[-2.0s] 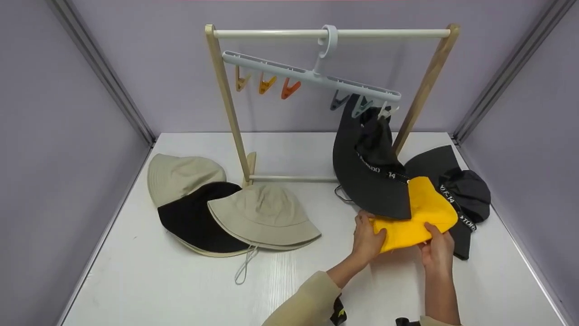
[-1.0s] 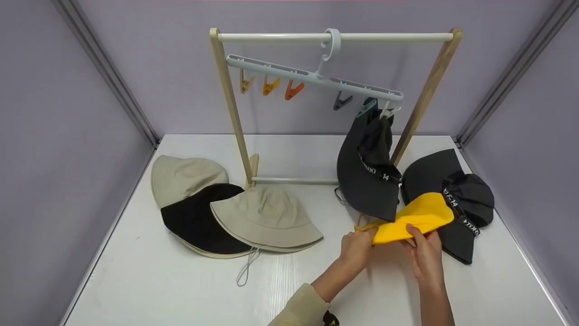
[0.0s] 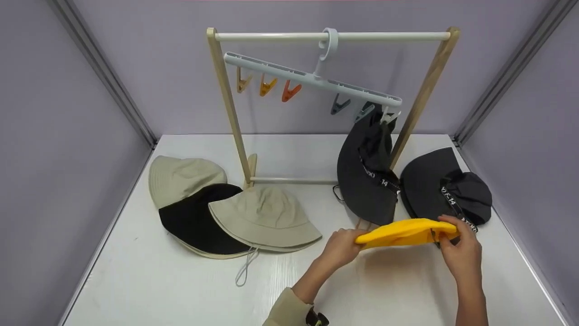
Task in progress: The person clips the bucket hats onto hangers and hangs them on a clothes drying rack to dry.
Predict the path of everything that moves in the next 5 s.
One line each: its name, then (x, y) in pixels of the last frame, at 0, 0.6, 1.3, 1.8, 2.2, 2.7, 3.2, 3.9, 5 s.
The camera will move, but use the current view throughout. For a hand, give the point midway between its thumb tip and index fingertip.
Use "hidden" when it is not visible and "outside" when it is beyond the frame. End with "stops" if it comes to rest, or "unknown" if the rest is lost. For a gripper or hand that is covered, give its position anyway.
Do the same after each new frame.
yellow bucket hat: (405, 233) (387, 230) (368, 223) (357, 228) (347, 233) (335, 220) (333, 204) (341, 184) (342, 169)
left hand: (365, 242) (347, 235) (338, 224) (338, 230) (332, 243) (326, 235) (327, 212) (340, 179) (336, 161)
right hand: (441, 227) (424, 227) (396, 207) (373, 205) (353, 207) (337, 192) (336, 177) (342, 165) (350, 141)

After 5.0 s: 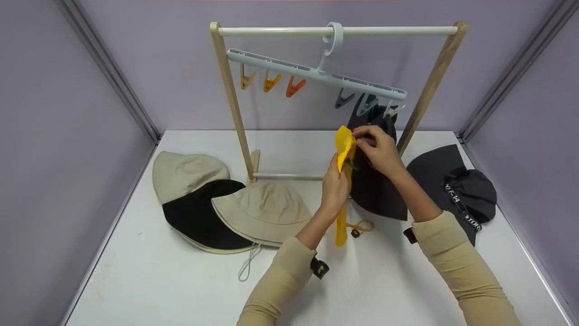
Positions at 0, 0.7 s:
right hand: (354, 137) (374, 109)

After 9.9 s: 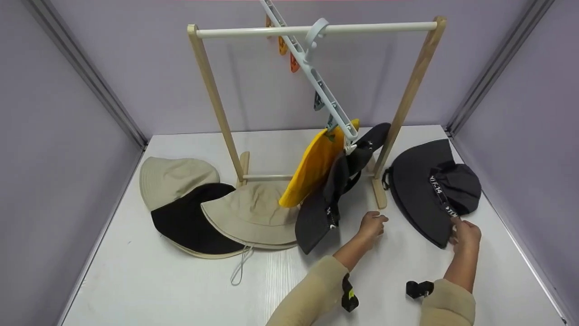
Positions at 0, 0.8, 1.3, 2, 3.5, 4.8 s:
dark gray lettered wide-brim hat: (437, 189) (426, 186) (421, 198) (416, 209) (417, 220) (371, 225)
left hand: (383, 215) (393, 224) (392, 224) (382, 227) (364, 232) (314, 238)
right hand: (457, 219) (421, 218) (412, 227) (419, 229) (397, 233) (420, 206)

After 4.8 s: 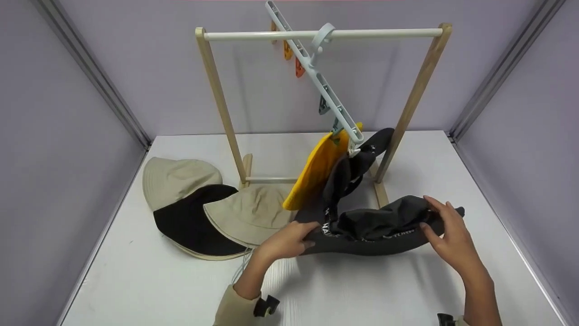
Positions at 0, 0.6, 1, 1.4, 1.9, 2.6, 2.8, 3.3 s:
dark gray lettered wide-brim hat: (375, 229) (359, 233) (348, 238) (337, 243) (318, 246) (299, 250) (297, 250) (293, 252)
dark gray lettered wide-brim hat: (338, 186) (338, 186) (338, 186) (338, 186) (338, 186) (338, 186) (338, 186) (356, 166)
left hand: (316, 241) (295, 239) (311, 233) (318, 229) (303, 226) (284, 226) (282, 226) (277, 230)
right hand: (423, 212) (402, 226) (385, 228) (367, 229) (347, 232) (327, 198) (312, 173) (314, 164)

